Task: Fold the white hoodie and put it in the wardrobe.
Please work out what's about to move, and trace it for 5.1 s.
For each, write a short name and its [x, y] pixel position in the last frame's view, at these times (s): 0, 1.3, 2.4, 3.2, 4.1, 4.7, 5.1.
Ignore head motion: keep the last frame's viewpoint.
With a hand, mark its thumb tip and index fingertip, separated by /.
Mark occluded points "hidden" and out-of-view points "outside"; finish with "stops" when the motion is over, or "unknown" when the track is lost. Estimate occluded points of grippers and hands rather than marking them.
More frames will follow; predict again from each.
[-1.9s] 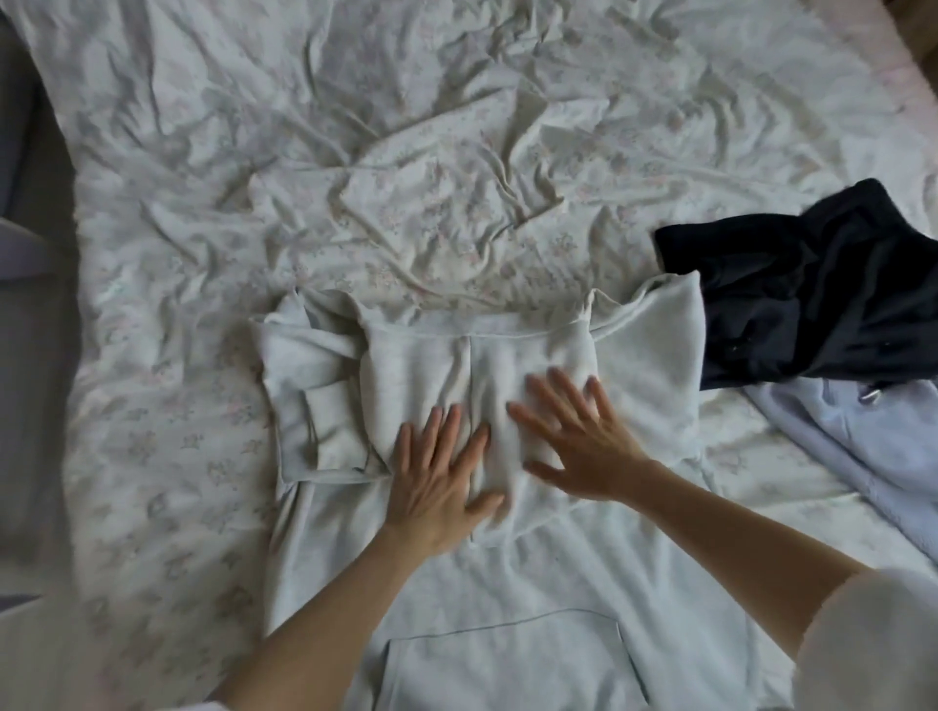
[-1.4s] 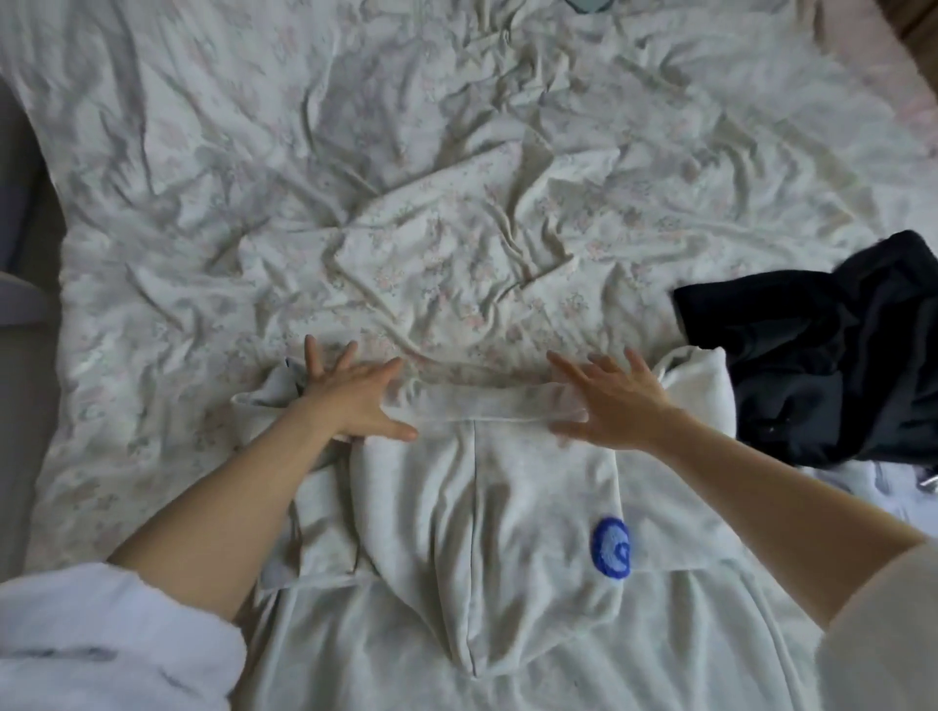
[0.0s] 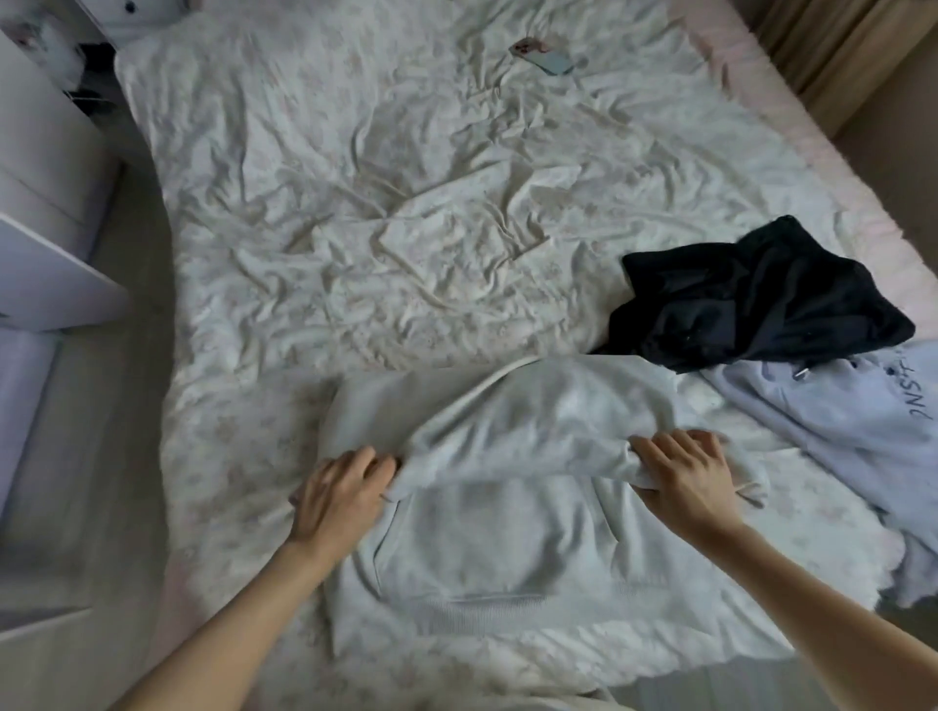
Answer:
white hoodie: [513, 484] [503, 521] [510, 512] [513, 511] [505, 516] [521, 512] [552, 503]
left hand: [373, 485]/[384, 467] [367, 425]/[365, 430] [350, 411]/[337, 418] [364, 399]/[347, 384] [546, 466]/[538, 426] [582, 421]/[566, 380] [566, 394]/[564, 399]
right hand: [644, 476]/[639, 446] [559, 435]/[581, 408] [641, 408]/[650, 410] [625, 394]/[632, 366] [588, 442]/[586, 411] [665, 400]/[654, 392] [712, 400]/[712, 408]

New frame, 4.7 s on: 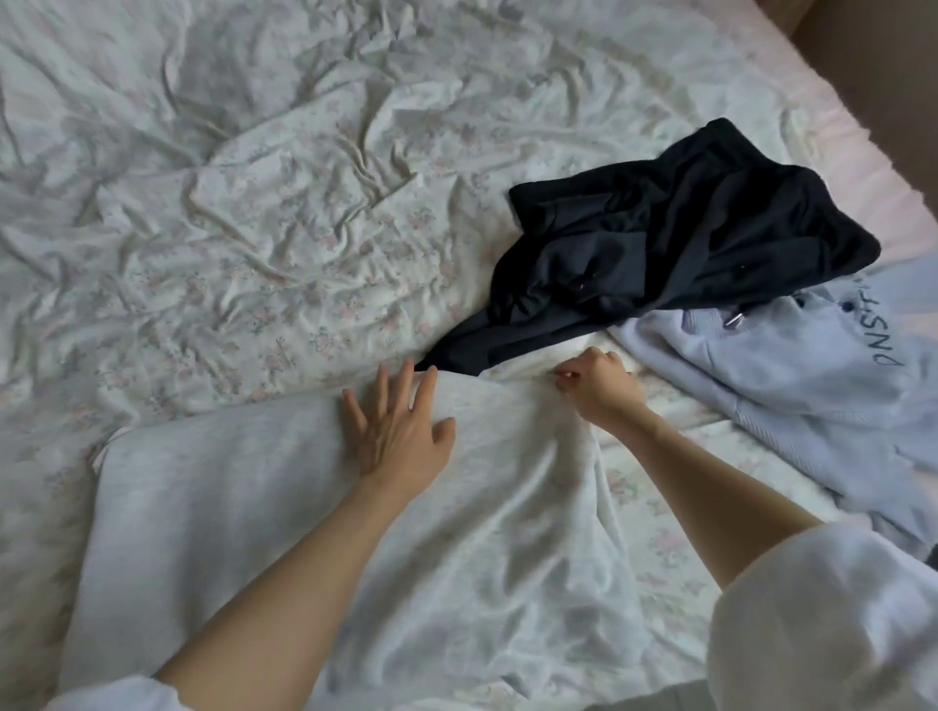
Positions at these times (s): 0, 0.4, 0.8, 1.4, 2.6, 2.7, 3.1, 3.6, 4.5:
white hoodie: [366, 542] [397, 530] [365, 536] [297, 587] [178, 584] [186, 589] [177, 576] [162, 571] [189, 565]
left hand: [448, 412]/[428, 359] [423, 378]/[421, 386] [520, 513]/[510, 461] [332, 508]/[362, 504] [48, 571]/[42, 594] [68, 523]/[77, 516] [64, 403]/[75, 416] [68, 443]/[70, 468] [93, 421]/[87, 417]
right hand: [562, 372]/[553, 362] [622, 367]/[620, 378] [590, 437]/[613, 438] [406, 542]/[417, 538] [188, 593]/[212, 517] [193, 585]/[223, 516] [201, 508]/[214, 446] [208, 512]/[238, 452] [218, 451]/[241, 403]

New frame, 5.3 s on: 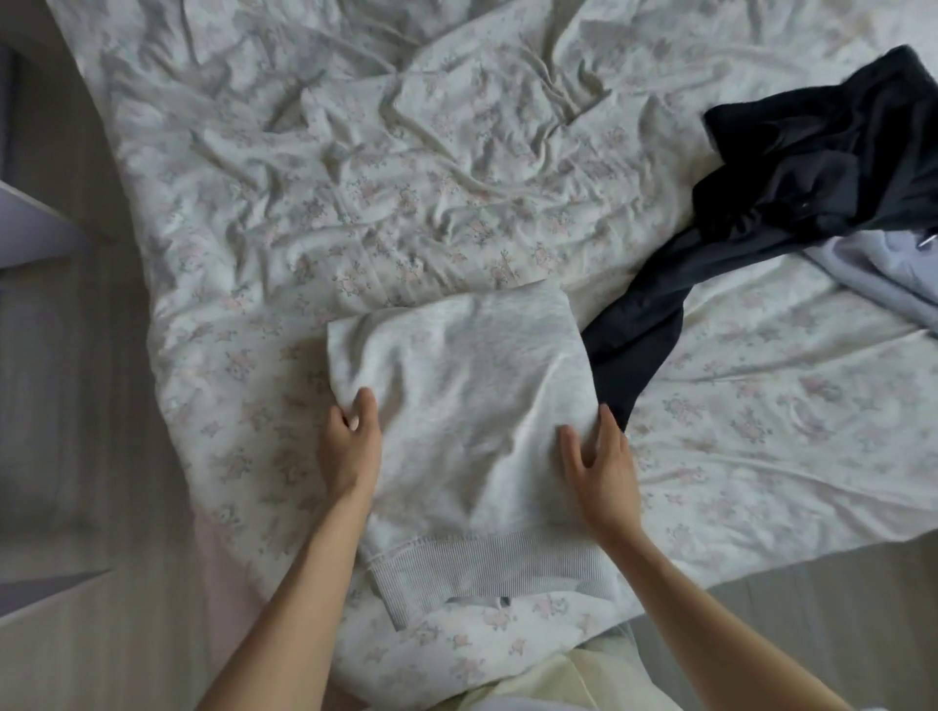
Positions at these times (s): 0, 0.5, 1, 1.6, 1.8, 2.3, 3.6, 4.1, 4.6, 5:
left hand: [360, 387]/[361, 416] [321, 403]/[313, 410] [418, 520]/[351, 479] [502, 508]/[495, 442] [417, 495]/[376, 443] [420, 423]/[413, 427] unknown
right hand: [567, 424]/[593, 408] [633, 461]/[635, 480] [602, 553]/[599, 512] [526, 503]/[544, 439] [527, 540]/[574, 473] [547, 418]/[580, 390] unknown

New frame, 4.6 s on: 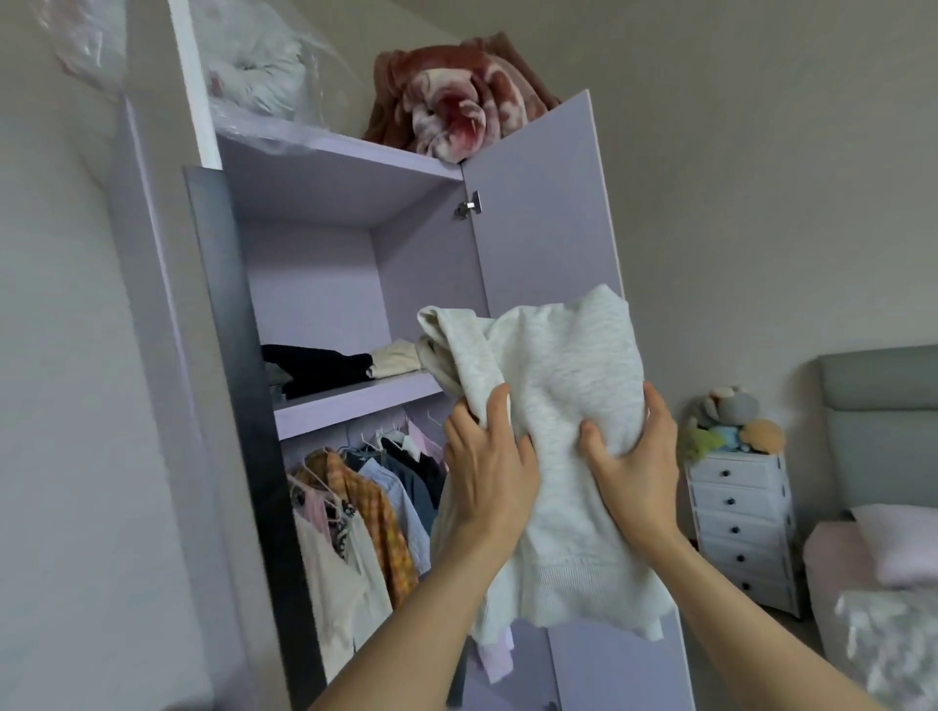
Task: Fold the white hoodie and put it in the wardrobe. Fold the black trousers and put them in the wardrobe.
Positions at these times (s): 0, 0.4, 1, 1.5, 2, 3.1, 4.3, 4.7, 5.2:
white hoodie: [554, 462] [507, 346] [419, 307] [394, 338] [395, 345] hidden hidden hidden hidden
left hand: [518, 431]/[499, 380] [474, 336]/[470, 309] [385, 298]/[382, 280] [356, 323]/[348, 315] [383, 351]/[369, 345] [441, 658]/[419, 665] unknown
right hand: [584, 421]/[636, 379] [524, 323]/[547, 301] [431, 280]/[446, 257] [407, 310]/[414, 301] [410, 338]/[405, 332] [441, 609]/[436, 625] unknown

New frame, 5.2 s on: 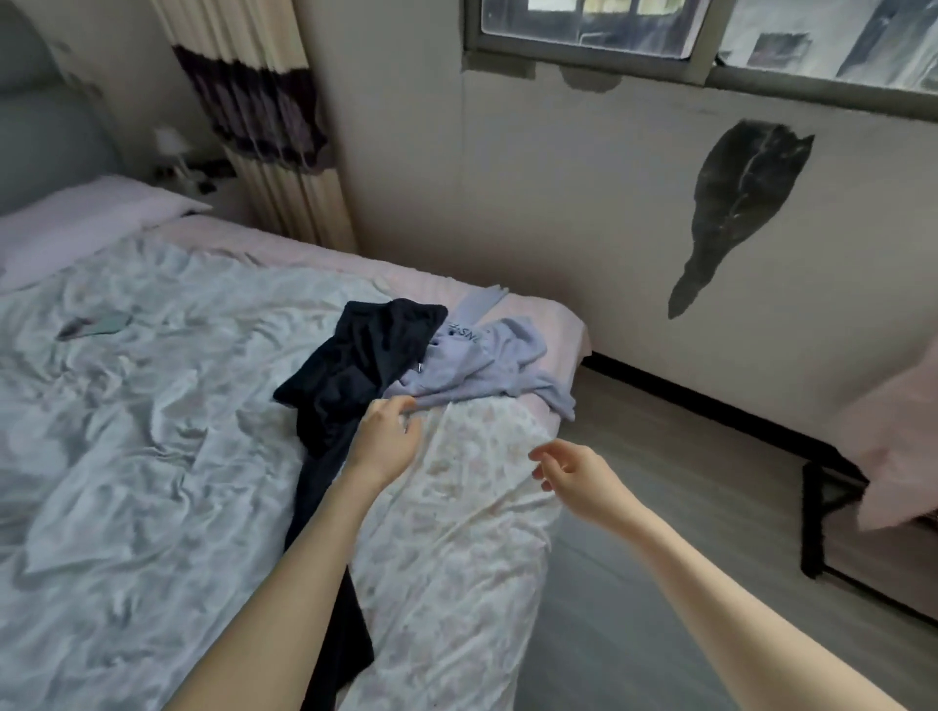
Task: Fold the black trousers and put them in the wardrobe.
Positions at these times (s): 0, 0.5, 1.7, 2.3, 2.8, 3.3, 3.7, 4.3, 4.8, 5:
black trousers: [344, 388] [344, 388] [375, 347] [626, 379] outside outside outside outside outside outside
left hand: [415, 416]/[414, 401] [365, 323]/[355, 319] [339, 254]/[343, 277] [555, 313]/[559, 300] outside outside outside outside outside outside
right hand: [542, 455]/[525, 458] [454, 316]/[447, 315] [457, 277]/[452, 279] [776, 285]/[787, 268] outside outside outside outside outside outside

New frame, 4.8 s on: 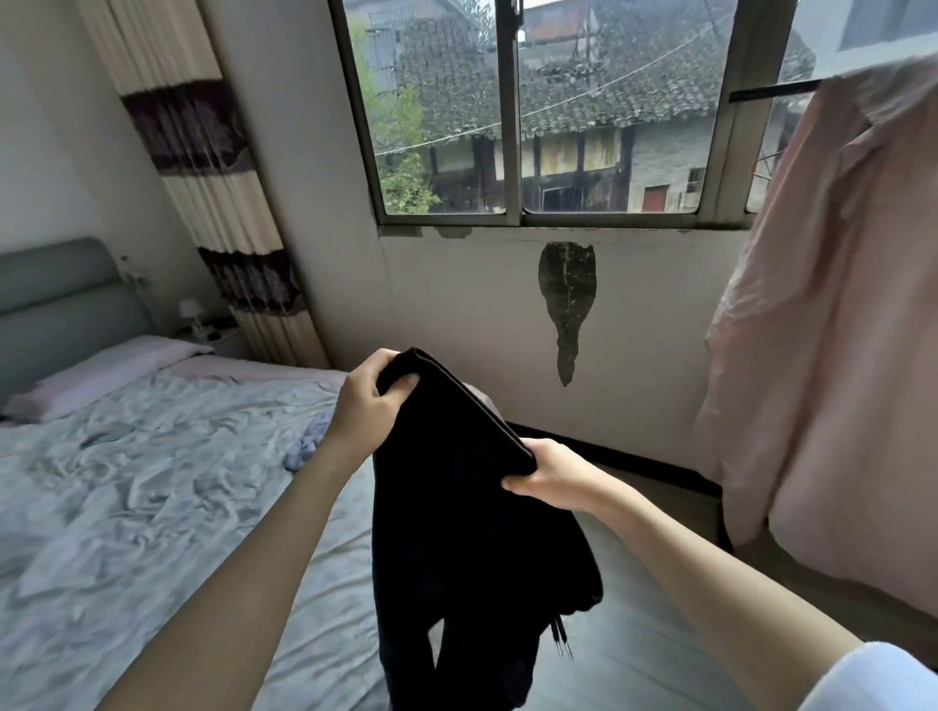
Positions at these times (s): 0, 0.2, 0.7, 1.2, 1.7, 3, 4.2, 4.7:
black trousers: [469, 557] [482, 566] [525, 584] [529, 557] [479, 526] [166, 467] [219, 536] [221, 500]
left hand: [412, 370]/[416, 368] [392, 391]/[392, 388] [481, 450]/[478, 442] [515, 430]/[494, 410] [446, 361]/[444, 368] [60, 405]/[47, 415] [146, 495]/[130, 520] [184, 485]/[181, 465]
right hand: [505, 482]/[504, 476] [521, 487]/[520, 485] [533, 424]/[525, 431] [524, 384]/[526, 405] [529, 405]/[508, 326] [138, 380]/[146, 361] [215, 498]/[221, 479] [211, 438]/[210, 459]

